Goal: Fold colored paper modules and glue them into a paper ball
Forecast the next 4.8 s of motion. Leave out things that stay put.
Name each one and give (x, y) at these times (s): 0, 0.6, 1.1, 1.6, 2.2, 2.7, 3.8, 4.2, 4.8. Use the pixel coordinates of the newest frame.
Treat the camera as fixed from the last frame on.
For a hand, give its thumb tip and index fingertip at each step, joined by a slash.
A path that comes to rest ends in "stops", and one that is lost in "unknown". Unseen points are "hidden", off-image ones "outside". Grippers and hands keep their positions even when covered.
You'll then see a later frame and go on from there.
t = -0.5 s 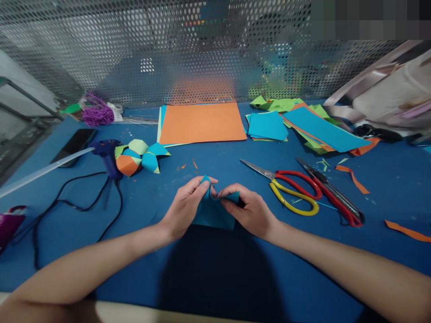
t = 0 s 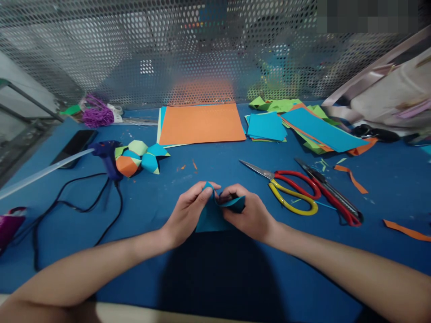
blue folded paper piece: (215, 212) (216, 207) (216, 207) (220, 213) (222, 216) (222, 220) (222, 220) (224, 221) (216, 216)
left hand: (211, 188)/(222, 189) (205, 186)/(215, 188) (203, 182)/(211, 186) (211, 190)/(221, 190) (220, 199)/(218, 201) (222, 202)/(222, 202) (222, 202)/(220, 201) (221, 203)/(222, 203) (216, 196)/(214, 198)
right hand: (225, 207)/(220, 200) (225, 201)/(225, 195) (230, 194)/(229, 195) (228, 195)/(228, 189) (226, 198)/(225, 201) (225, 200)/(228, 204) (226, 199)/(227, 202) (225, 200)/(228, 204) (220, 206)/(220, 199)

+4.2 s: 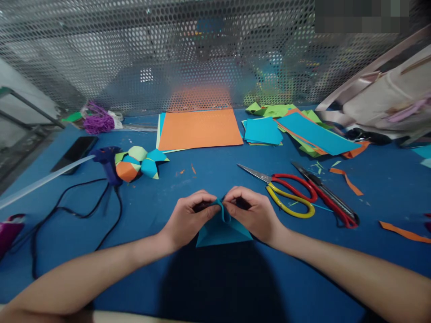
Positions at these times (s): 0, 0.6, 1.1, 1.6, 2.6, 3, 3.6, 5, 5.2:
blue folded paper piece: (222, 225) (215, 220) (216, 218) (217, 217) (214, 212) (213, 219) (227, 207) (230, 221) (230, 221)
left hand: (219, 207)/(220, 207) (215, 200)/(212, 202) (216, 202)/(214, 202) (213, 208)/(215, 210) (214, 203)/(208, 207) (214, 207)/(206, 211) (226, 198)/(221, 200) (224, 213)/(228, 209) (224, 211)/(228, 208)
right hand: (224, 204)/(226, 208) (219, 210)/(219, 203) (224, 204)/(223, 205) (224, 206)/(223, 208) (220, 205)/(216, 198) (218, 211)/(218, 206) (229, 197)/(230, 197) (241, 211)/(232, 217) (242, 212)/(230, 218)

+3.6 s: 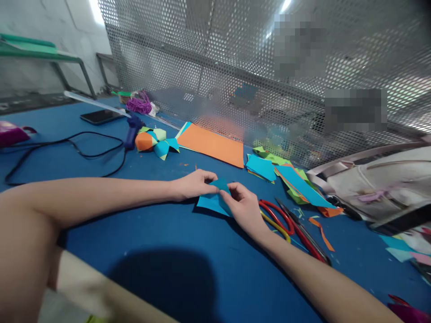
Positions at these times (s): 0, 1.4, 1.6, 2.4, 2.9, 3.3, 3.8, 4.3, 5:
blue folded paper piece: (215, 199) (215, 209) (215, 209) (214, 211) (219, 209) (215, 213) stops
left hand: (219, 190)/(213, 190) (212, 200)/(217, 200) (213, 199)/(217, 198) (216, 205)/(219, 202) (221, 198)/(222, 194) (220, 199)/(217, 201) (218, 199)/(216, 202) (216, 197)/(216, 199) (211, 198)/(217, 200)
right hand: (221, 191)/(222, 194) (227, 207)/(218, 205) (228, 207)/(217, 204) (226, 208)/(215, 205) (224, 198)/(223, 198) (223, 201)/(222, 198) (223, 202)/(222, 204) (222, 202)/(221, 199) (224, 204)/(218, 203)

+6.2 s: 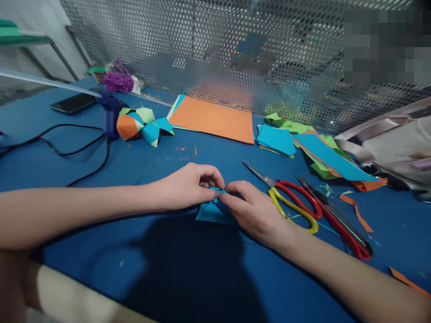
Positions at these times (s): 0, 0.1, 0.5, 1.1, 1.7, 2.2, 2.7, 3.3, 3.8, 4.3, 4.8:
right hand: (230, 200)/(220, 206) (231, 199)/(219, 201) (231, 199)/(221, 201) (228, 203)/(218, 204) (224, 206)/(215, 207) (224, 196)/(222, 197) (225, 195)/(218, 196) (226, 195)/(224, 201) (225, 197)/(224, 203) (228, 192)/(220, 195) (227, 190)/(221, 192)

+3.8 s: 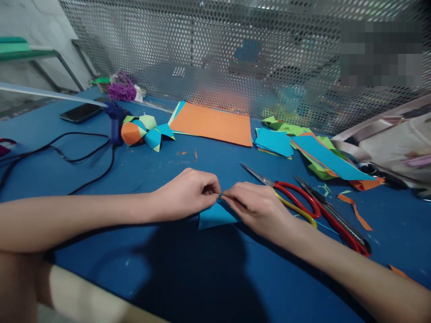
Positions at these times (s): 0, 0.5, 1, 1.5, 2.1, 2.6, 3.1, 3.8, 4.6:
blue folded paper piece: (217, 213) (217, 208) (218, 207) (217, 189) (219, 188) (221, 191) (216, 186) (221, 190) (226, 192)
left hand: (213, 195)/(217, 201) (213, 192)/(214, 197) (213, 191)/(214, 196) (213, 185)/(209, 186) (214, 182)/(211, 178) (215, 185)/(210, 181) (215, 186)/(211, 180) (219, 189)/(219, 184) (218, 187)/(214, 181)
right hand: (225, 197)/(224, 204) (227, 193)/(220, 196) (226, 192)/(221, 193) (223, 193)/(222, 175) (221, 191)/(222, 167) (224, 184)/(230, 164) (222, 187)/(218, 180) (223, 184)/(221, 185) (230, 180)/(230, 180)

